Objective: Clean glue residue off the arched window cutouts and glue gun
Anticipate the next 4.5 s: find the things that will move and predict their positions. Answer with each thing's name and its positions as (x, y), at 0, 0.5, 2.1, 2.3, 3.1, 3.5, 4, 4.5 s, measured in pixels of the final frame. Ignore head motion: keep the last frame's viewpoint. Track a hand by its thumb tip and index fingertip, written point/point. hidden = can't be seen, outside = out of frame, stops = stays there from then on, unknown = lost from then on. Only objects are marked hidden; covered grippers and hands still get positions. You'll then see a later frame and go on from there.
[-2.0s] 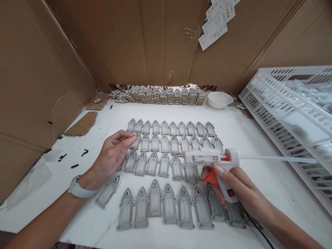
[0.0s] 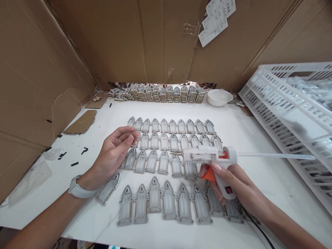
white hot glue gun with orange trigger: (213, 157) (213, 157) (230, 145) (243, 129) (214, 147) stops
torn brown cardboard scrap: (81, 123) (81, 123) (69, 120) (93, 107) (158, 150) (156, 149) (155, 148) (154, 147)
left hand: (135, 137)/(132, 131) (129, 130)/(128, 127) (70, 95)/(71, 90) (94, 102)/(94, 98) (152, 145)/(147, 139) (152, 145)/(147, 138) (149, 144)/(145, 138) (148, 144)/(145, 138)
right hand: (208, 159)/(202, 180) (209, 158)/(204, 182) (234, 144)/(209, 168) (247, 130)/(211, 153) (215, 149)/(201, 167) (214, 151)/(204, 167) (214, 152)/(204, 168) (216, 154)/(205, 169)

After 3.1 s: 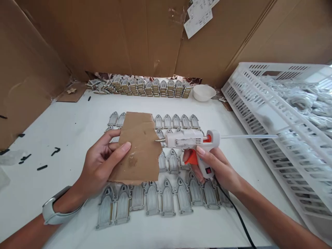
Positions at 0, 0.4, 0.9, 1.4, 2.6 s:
white hot glue gun with orange trigger: (196, 142) (198, 141) (197, 143) (198, 143) (193, 149)
torn brown cardboard scrap: (137, 148) (136, 147) (135, 146) (133, 145) (130, 143)
left hand: (131, 143)/(128, 136) (131, 143)/(129, 135) (128, 142)/(126, 135) (126, 142)/(125, 135) (125, 139)/(124, 132)
right hand: (196, 145)/(184, 162) (195, 147)/(186, 162) (195, 147)/(186, 163) (196, 149)/(187, 164) (191, 153)/(184, 170)

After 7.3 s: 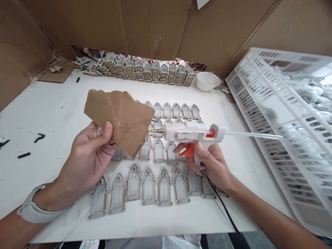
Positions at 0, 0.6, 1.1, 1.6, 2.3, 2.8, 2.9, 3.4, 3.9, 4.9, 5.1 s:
white hot glue gun with orange trigger: (196, 134) (194, 132) (197, 129) (197, 132) (191, 135) (192, 135) (193, 134) (210, 126) (196, 152) (198, 178) (198, 179)
torn brown cardboard scrap: (120, 118) (122, 118) (117, 116) (120, 119) (118, 119) (118, 119) (118, 119) (120, 120) (127, 125) (115, 132) (115, 132)
left hand: (117, 122)/(113, 124) (117, 124)/(114, 122) (108, 121)/(105, 124) (110, 121)/(113, 116) (113, 131)/(108, 122) (116, 131)/(110, 125) (115, 130)/(110, 123) (119, 127)/(110, 111) (125, 135)/(112, 127) (130, 145)/(121, 136) (130, 144)/(121, 138)
right hand: (193, 140)/(177, 159) (194, 137)/(186, 165) (200, 132)/(187, 158) (203, 133)/(188, 166) (198, 136)/(185, 169) (199, 135)/(185, 166) (199, 134)/(185, 165) (211, 129)/(187, 148) (182, 162)/(182, 173) (184, 170)/(176, 170) (184, 170)/(176, 169)

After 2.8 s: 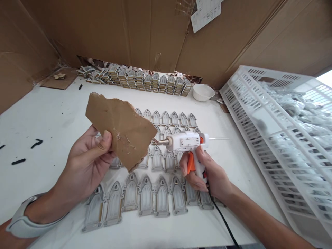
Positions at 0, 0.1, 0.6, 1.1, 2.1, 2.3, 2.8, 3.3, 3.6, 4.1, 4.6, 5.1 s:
white hot glue gun with orange trigger: (190, 143) (191, 143) (207, 135) (194, 160) (196, 187) stops
torn brown cardboard scrap: (121, 127) (121, 127) (123, 128) (129, 133) (117, 140) (117, 140) stops
left hand: (120, 139)/(112, 132) (119, 138)/(113, 130) (122, 135)/(113, 119) (127, 142)/(115, 135) (131, 152)/(123, 144) (131, 151)/(123, 145) (129, 151)/(123, 145) (126, 156)/(123, 144) stops
right hand: (197, 144)/(184, 175) (197, 143)/(183, 173) (208, 138)/(186, 157) (181, 171)/(181, 182) (183, 179)/(175, 178) (183, 178)/(175, 178) (183, 178)/(176, 179) (185, 174)/(176, 177) (185, 175)/(177, 180) (184, 174)/(175, 179) (185, 176)/(177, 180) (185, 176)/(177, 181)

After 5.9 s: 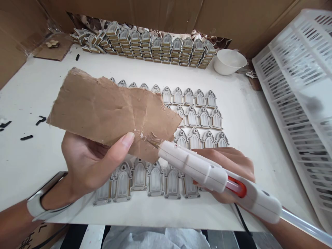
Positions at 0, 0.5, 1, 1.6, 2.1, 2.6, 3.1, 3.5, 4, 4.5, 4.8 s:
left hand: (132, 137)/(124, 120) (131, 137)/(127, 125) (132, 137)/(122, 127) (131, 137)/(128, 121) (130, 138)/(127, 120) (131, 137)/(124, 124) stops

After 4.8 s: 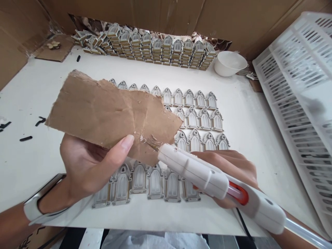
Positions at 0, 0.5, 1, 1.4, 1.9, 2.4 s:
left hand: (129, 139)/(124, 126) (129, 138)/(124, 119) (129, 138)/(126, 122) (129, 139)/(122, 125) (131, 140)/(118, 125) (129, 138)/(121, 125)

